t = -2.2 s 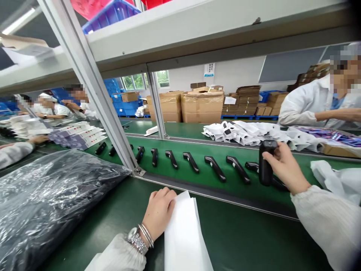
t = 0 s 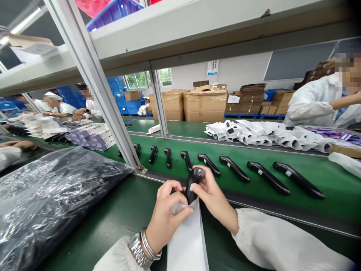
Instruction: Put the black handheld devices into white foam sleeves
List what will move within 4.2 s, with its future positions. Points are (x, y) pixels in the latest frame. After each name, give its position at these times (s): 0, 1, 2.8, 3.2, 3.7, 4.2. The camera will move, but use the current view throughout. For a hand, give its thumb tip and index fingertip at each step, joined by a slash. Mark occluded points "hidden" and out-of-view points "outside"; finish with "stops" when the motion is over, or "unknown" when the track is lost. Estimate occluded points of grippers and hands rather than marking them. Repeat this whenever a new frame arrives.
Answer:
white foam sleeve: (186, 237) (357, 171) hidden hidden hidden hidden
black handheld device: (269, 178) (269, 178) hidden (206, 173) (197, 183) (200, 186)
left hand: (190, 205)/(186, 209) (179, 200)/(178, 208) (181, 201)/(180, 207) (180, 198)/(184, 201) (188, 205)/(189, 208) (189, 208)/(188, 212)

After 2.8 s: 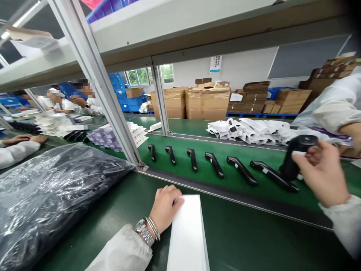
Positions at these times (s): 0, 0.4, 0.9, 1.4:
black handheld device: hidden (207, 172) (197, 182) (199, 185)
left hand: (182, 198)/(181, 205) (181, 196)/(185, 199) (189, 203)/(190, 206) (190, 206)/(189, 210)

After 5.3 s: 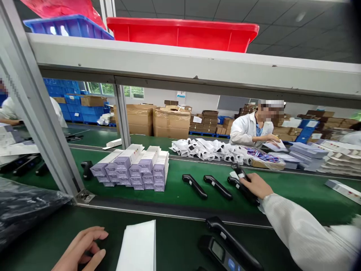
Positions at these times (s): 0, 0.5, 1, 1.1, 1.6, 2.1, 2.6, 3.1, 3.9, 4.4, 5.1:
black handheld device: (243, 176) (232, 213) outside outside outside hidden hidden hidden hidden hidden hidden
black handheld device: (244, 190) (246, 206) (254, 263) (254, 263) (254, 263) hidden hidden hidden hidden hidden hidden
black handheld device: (218, 187) (218, 187) (230, 189) (222, 187) (273, 255) hidden hidden hidden hidden hidden hidden
black handheld device: (195, 186) (195, 186) (195, 186) (195, 186) (256, 229) hidden hidden hidden hidden hidden hidden
black handheld device: (86, 169) (86, 169) (86, 169) (86, 169) (86, 169) (86, 169) (116, 178) (133, 192) hidden hidden hidden
white foam sleeve: (138, 247) (138, 247) (138, 247) (138, 247) (138, 247) (138, 247) (128, 259) outside outside (137, 195) (196, 187)
black handheld device: hidden hidden hidden hidden (81, 181) (81, 181) (81, 181) (81, 181) (81, 181) (81, 181) (144, 178)

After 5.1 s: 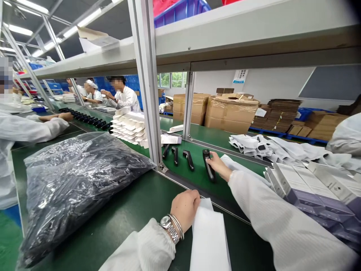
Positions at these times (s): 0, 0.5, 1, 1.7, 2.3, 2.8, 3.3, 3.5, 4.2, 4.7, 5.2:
black handheld device: (209, 164) (216, 185) hidden hidden hidden hidden hidden hidden hidden hidden hidden
white foam sleeve: (209, 237) (221, 253) (260, 228) (316, 191) stops
black handheld device: (188, 160) (188, 160) (188, 160) (221, 171) (236, 190) (261, 211) hidden hidden hidden hidden hidden
white foam sleeve: hidden hidden (211, 249) (210, 243) (216, 256) (252, 225) (269, 177) stops
black handheld device: (175, 155) (175, 155) (175, 155) (175, 155) (175, 155) (175, 155) (232, 171) (232, 175) (256, 203) hidden hidden
white foam sleeve: hidden hidden hidden hidden hidden (210, 249) (210, 245) (213, 247) (249, 211) (273, 205) (299, 199)
black handheld device: (166, 151) (166, 151) (166, 151) (166, 151) (166, 151) (166, 151) (166, 151) (166, 151) (220, 170) (243, 178) (234, 184)
left hand: (197, 200)/(198, 206) (210, 210)/(209, 213) (199, 200)/(197, 202) (198, 201)/(203, 203) (209, 208)/(210, 211) (200, 198)/(199, 202) (198, 199)/(197, 210) (200, 204)/(204, 208) (199, 198)/(196, 200) (199, 201)/(199, 209) (211, 216)/(210, 217)
right hand: (206, 159)/(207, 153) (216, 177)/(217, 166) unknown

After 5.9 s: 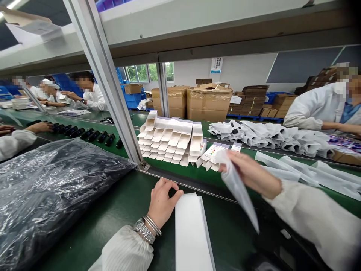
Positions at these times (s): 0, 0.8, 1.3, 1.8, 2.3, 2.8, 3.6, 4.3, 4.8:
black handheld device: hidden (297, 269) (297, 269) (297, 269) (283, 256) (224, 175) (201, 184) (192, 184) (193, 219)
black handheld device: hidden (240, 179) (192, 218) hidden hidden hidden hidden hidden hidden
white foam sleeve: (238, 188) (300, 180) hidden hidden hidden hidden hidden hidden hidden
white foam sleeve: (192, 233) (194, 237) (193, 236) (251, 216) (308, 196) (308, 196) hidden hidden hidden
white foam sleeve: hidden hidden hidden (194, 236) (194, 238) (193, 236) (190, 243) (190, 244) (193, 237)
left hand: (181, 191)/(179, 192) (188, 198)/(187, 203) (194, 195)/(193, 201) (183, 196)/(181, 194) (183, 193)/(183, 200) (187, 199)/(186, 205) (192, 202)/(193, 206) (196, 202)/(194, 207) (184, 189)/(185, 196)
right hand: (222, 156)/(220, 163) (241, 167)/(239, 156) (196, 187)/(192, 191) unknown

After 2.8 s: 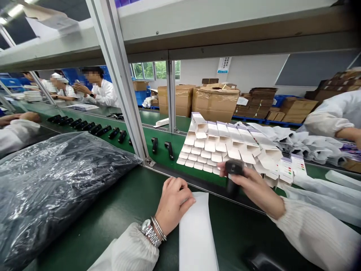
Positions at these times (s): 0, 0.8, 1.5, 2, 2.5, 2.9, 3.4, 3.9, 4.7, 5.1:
black handheld device: (234, 175) (210, 182) (201, 182) (201, 216) hidden hidden hidden hidden hidden hidden
black handheld device: (264, 261) (264, 261) (264, 261) (264, 261) (264, 261) (264, 261) (243, 212) (206, 174) (199, 187) (228, 178)
white foam sleeve: (197, 233) (195, 239) (198, 240) (201, 234) (251, 250) (276, 187) (331, 213) stops
white foam sleeve: hidden hidden hidden hidden (210, 246) (210, 246) (199, 247) (196, 241) (209, 243) (247, 194)
black handheld device: (155, 145) (155, 145) (155, 145) (155, 145) (155, 145) (155, 145) (155, 145) (155, 145) (155, 145) (201, 156)
left hand: (193, 197)/(191, 203) (198, 200)/(199, 204) (202, 200)/(200, 204) (191, 187)/(191, 193) (199, 182)/(199, 189) (194, 193)/(186, 189) (187, 194)/(187, 201) (180, 202)/(176, 202) (193, 197)/(193, 201) (186, 191)/(185, 194)
right hand: (228, 173)/(222, 168) (211, 166)/(211, 157) (199, 175)/(201, 165) (194, 179)/(187, 187) (200, 197)/(199, 200) (260, 186)/(264, 190) (247, 223)/(232, 198) (206, 168)/(209, 155) (203, 175)/(201, 168) (222, 164)/(216, 170)

